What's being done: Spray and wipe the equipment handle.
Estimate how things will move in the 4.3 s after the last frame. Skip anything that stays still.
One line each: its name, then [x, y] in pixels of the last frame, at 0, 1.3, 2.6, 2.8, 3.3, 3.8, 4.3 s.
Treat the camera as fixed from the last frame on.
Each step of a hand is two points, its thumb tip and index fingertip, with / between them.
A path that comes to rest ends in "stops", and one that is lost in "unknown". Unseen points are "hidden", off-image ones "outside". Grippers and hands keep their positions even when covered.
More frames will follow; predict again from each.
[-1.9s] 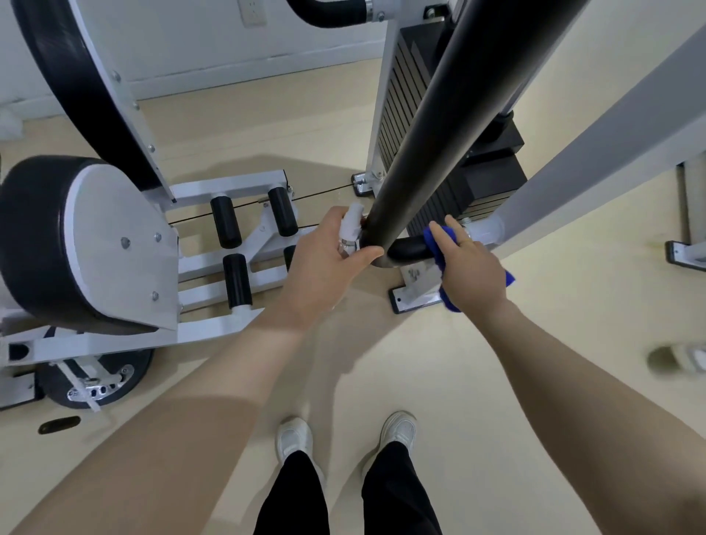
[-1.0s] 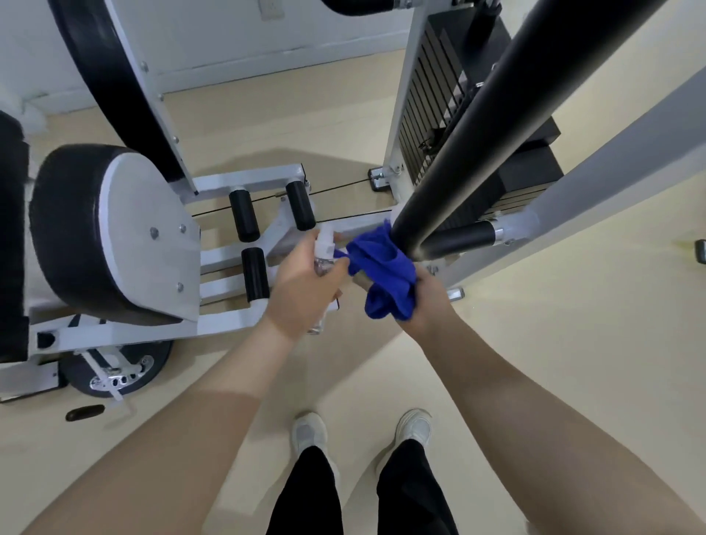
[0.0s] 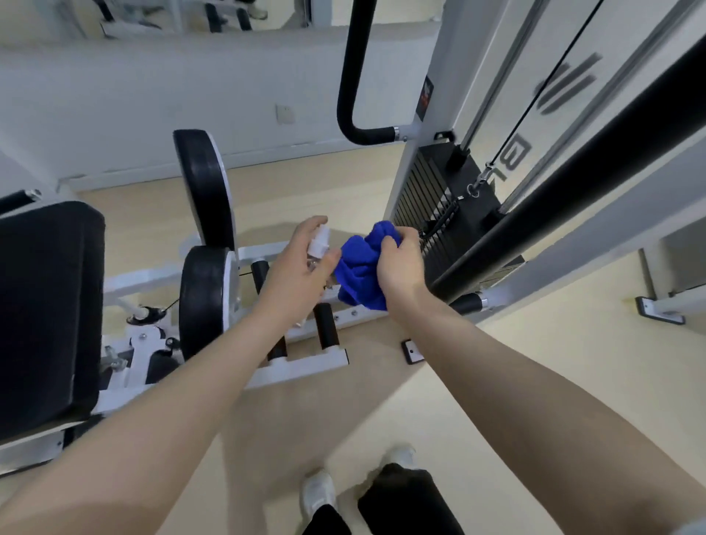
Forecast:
blue towel: [362, 268] outside outside outside outside outside outside
small clear spray bottle: [316, 254] outside outside outside outside outside outside
left hand: [335, 244]/[330, 217] outside outside outside outside outside outside
right hand: [390, 238]/[387, 228] outside outside outside outside outside outside

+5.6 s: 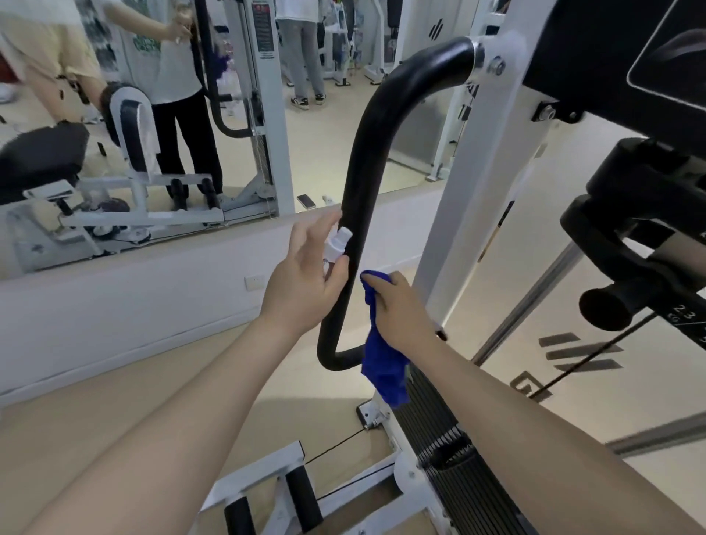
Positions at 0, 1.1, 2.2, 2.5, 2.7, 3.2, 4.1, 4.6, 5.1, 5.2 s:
blue towel: [382, 347] [392, 318] [342, 266] [373, 262] [370, 283] [351, 292] [340, 335] [366, 457] [380, 413] [374, 391]
small clear spray bottle: [333, 252] [303, 310] [297, 336] [290, 348] [295, 344] [293, 357] [280, 384] hidden hidden hidden
left hand: [345, 254]/[340, 211] [315, 305]/[304, 288] [305, 330]/[310, 313] [299, 346]/[303, 332] [304, 342]/[306, 331] [301, 351]/[304, 335] [288, 379]/[288, 368] [319, 398]/[326, 367] [362, 365]/[360, 341] [359, 374]/[357, 352]
right hand: [380, 298]/[363, 273] [340, 329]/[331, 300] [351, 214]/[335, 199] [338, 275]/[331, 273] [332, 288]/[330, 289] [321, 311]/[323, 312] [309, 334]/[309, 337] [368, 422]/[363, 417] [391, 386]/[385, 377] [384, 365]/[384, 353]

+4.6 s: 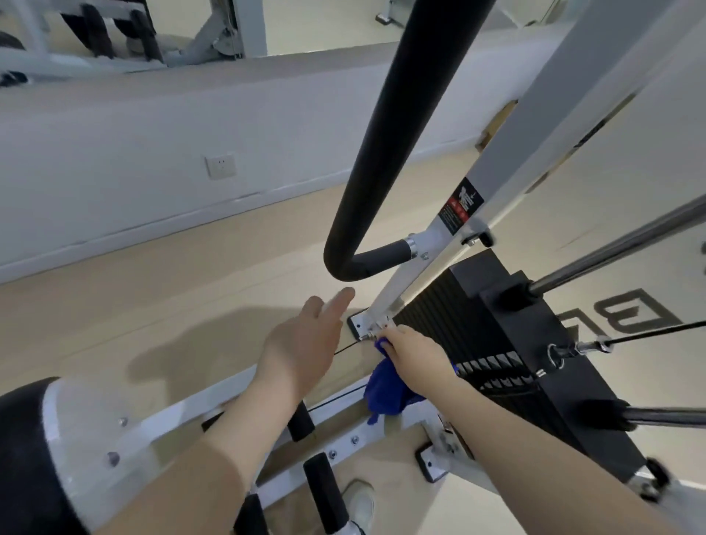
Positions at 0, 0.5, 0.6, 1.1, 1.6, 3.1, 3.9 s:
blue towel: [387, 388] [412, 338] [404, 309] [395, 278] [364, 302] [366, 287] [405, 278]
small clear spray bottle: hidden hidden hidden [316, 279] [311, 265] [308, 312] [300, 313]
left hand: [331, 318]/[342, 275] [389, 274]/[387, 240] [387, 286]/[385, 255] [334, 276]/[330, 253] [337, 257]/[325, 241] [324, 287]/[318, 276] [305, 277]/[302, 271]
right hand: [390, 346]/[382, 338] [428, 303]/[419, 291] [421, 275]/[419, 259] [405, 253]/[399, 233] [370, 257]/[366, 252] [380, 241]/[377, 241] [406, 277]/[407, 276]

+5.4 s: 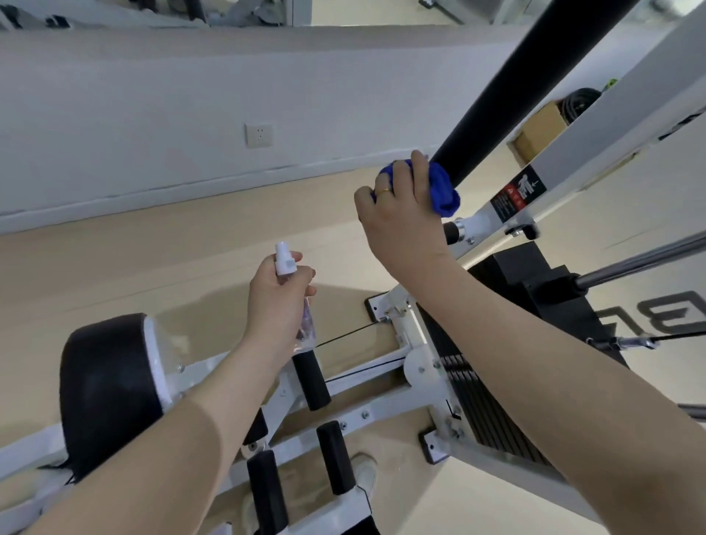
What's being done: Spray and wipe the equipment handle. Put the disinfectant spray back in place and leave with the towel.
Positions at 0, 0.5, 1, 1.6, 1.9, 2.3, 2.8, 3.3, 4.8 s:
blue towel: [435, 188] [355, 328] [398, 365] outside outside outside outside outside outside
small clear spray bottle: [296, 300] [302, 291] [358, 321] [400, 508] outside outside hidden outside hidden
left hand: [305, 267]/[302, 253] [309, 260]/[307, 247] [378, 303]/[378, 298] [419, 492]/[419, 495] outside outside unknown
right hand: [400, 204]/[398, 215] [372, 322]/[350, 297] [382, 337]/[402, 326] [432, 505]/[417, 502] outside outside unknown

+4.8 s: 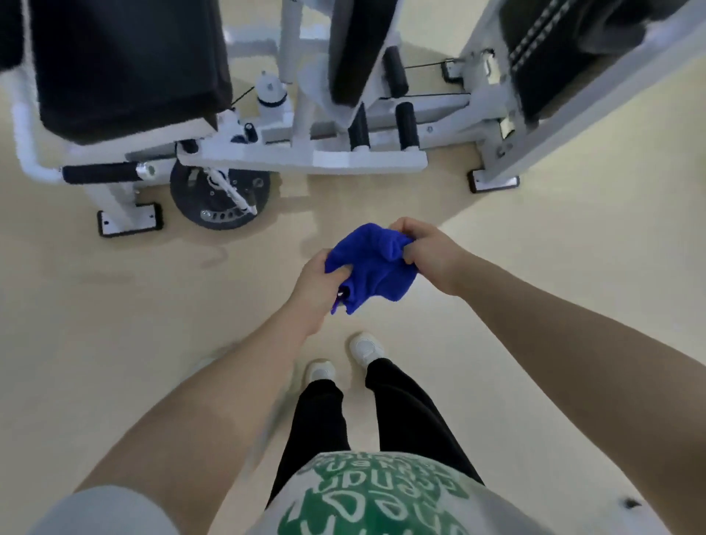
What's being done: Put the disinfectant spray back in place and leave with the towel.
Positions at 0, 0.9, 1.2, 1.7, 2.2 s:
blue towel: [371, 265] outside outside outside outside
left hand: [346, 272]/[351, 267] outside outside outside outside
right hand: [411, 260]/[392, 246] outside outside outside outside

